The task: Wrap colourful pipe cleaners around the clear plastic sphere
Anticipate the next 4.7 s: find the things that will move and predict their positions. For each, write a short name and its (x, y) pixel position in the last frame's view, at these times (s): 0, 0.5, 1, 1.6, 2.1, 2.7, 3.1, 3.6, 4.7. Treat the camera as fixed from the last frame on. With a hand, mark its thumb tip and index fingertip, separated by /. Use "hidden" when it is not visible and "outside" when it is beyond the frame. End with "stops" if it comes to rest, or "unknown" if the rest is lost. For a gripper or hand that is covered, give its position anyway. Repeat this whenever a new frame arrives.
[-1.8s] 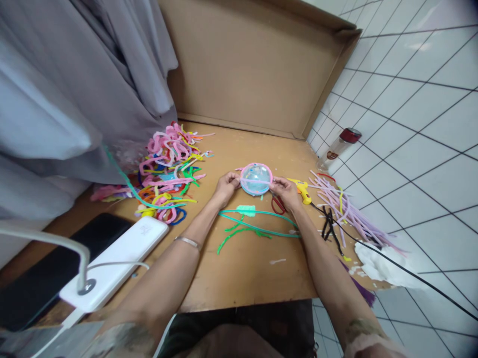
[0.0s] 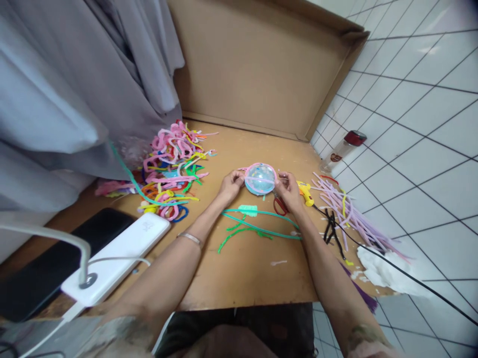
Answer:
left hand: (247, 177)/(243, 181) (250, 178)/(249, 182) (249, 179)/(248, 182) (254, 183)/(252, 184) (255, 175)/(255, 175) (259, 181)/(257, 171) (263, 195)/(256, 172) (259, 195)/(252, 172) (241, 171)/(248, 171)

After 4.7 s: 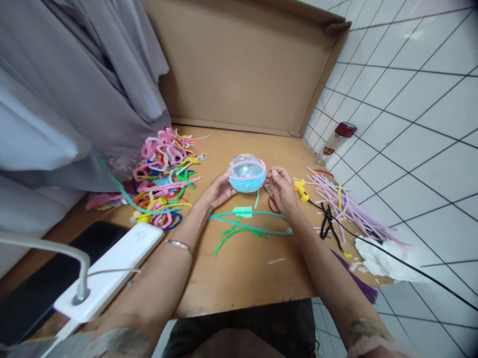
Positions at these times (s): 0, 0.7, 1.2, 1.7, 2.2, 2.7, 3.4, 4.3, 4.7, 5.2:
left hand: (232, 172)/(240, 172) (231, 172)/(238, 172) (237, 180)/(231, 180) (233, 173)/(229, 177) (232, 170)/(229, 175) (236, 174)/(233, 178) (236, 175)/(237, 177) (239, 177)/(236, 177) (240, 181)/(234, 180) (238, 180)/(232, 180)
right hand: (272, 171)/(272, 171) (263, 176)/(264, 175) (262, 182)/(263, 181) (260, 183)/(261, 178) (262, 181)/(262, 181) (259, 182)/(264, 179) (262, 182)/(268, 178) (262, 183)/(268, 178) (260, 183)/(268, 177) (259, 185)/(265, 175)

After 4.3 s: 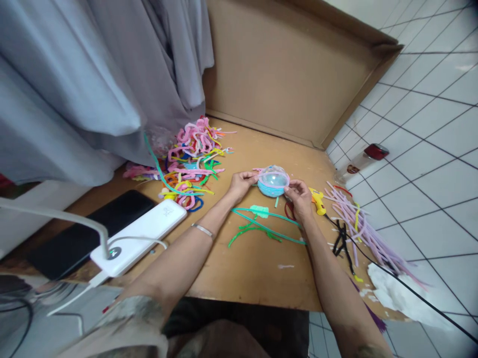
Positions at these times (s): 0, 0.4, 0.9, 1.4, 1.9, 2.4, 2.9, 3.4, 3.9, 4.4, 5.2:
right hand: (284, 187)/(289, 184) (282, 188)/(289, 183) (281, 189)/(288, 181) (286, 187)/(290, 180) (286, 185)/(288, 182) (288, 185)/(289, 185) (288, 185)/(289, 185) (286, 187)/(288, 187) (282, 193)/(283, 195) (288, 183)/(286, 173) (284, 185)/(282, 173)

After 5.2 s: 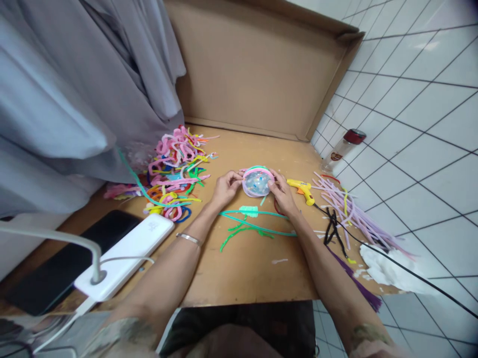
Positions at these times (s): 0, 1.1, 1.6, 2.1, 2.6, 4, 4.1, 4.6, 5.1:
left hand: (244, 181)/(241, 182) (245, 179)/(239, 178) (245, 180)/(240, 177) (244, 177)/(241, 174) (249, 181)/(253, 169) (259, 193)/(250, 168) (260, 199)/(250, 161) (264, 209)/(269, 179) (263, 198)/(262, 176)
right hand: (268, 181)/(266, 169) (271, 186)/(273, 172) (265, 187)/(269, 174) (268, 188)/(269, 176) (275, 180)/(273, 175) (257, 197)/(268, 168) (256, 200)/(264, 170) (254, 209)/(255, 174) (253, 200)/(256, 170)

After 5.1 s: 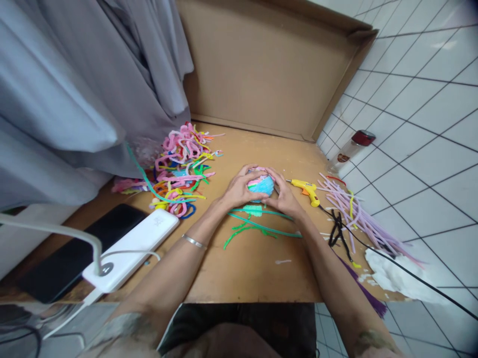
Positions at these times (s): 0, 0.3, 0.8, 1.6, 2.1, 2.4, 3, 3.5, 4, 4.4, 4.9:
clear plastic sphere wrapped in pink and blue pipe cleaners: (260, 183) (256, 182) (259, 187) (260, 187) (251, 177) stops
yellow hot glue gun: (307, 189) (307, 189) (307, 189) (307, 189) (302, 185) (303, 185) (282, 170) (278, 170) stops
left hand: (268, 198)/(267, 175) (266, 192)/(263, 172) (267, 195)/(270, 178) (266, 193)/(269, 177) (259, 182)/(253, 166) stops
right hand: (258, 199)/(262, 169) (261, 193)/(257, 174) (268, 183)/(262, 185) (268, 185)/(262, 187) (300, 182)/(312, 184) (300, 190)/(309, 194) (278, 179)/(290, 173) (277, 180)/(288, 172) stops

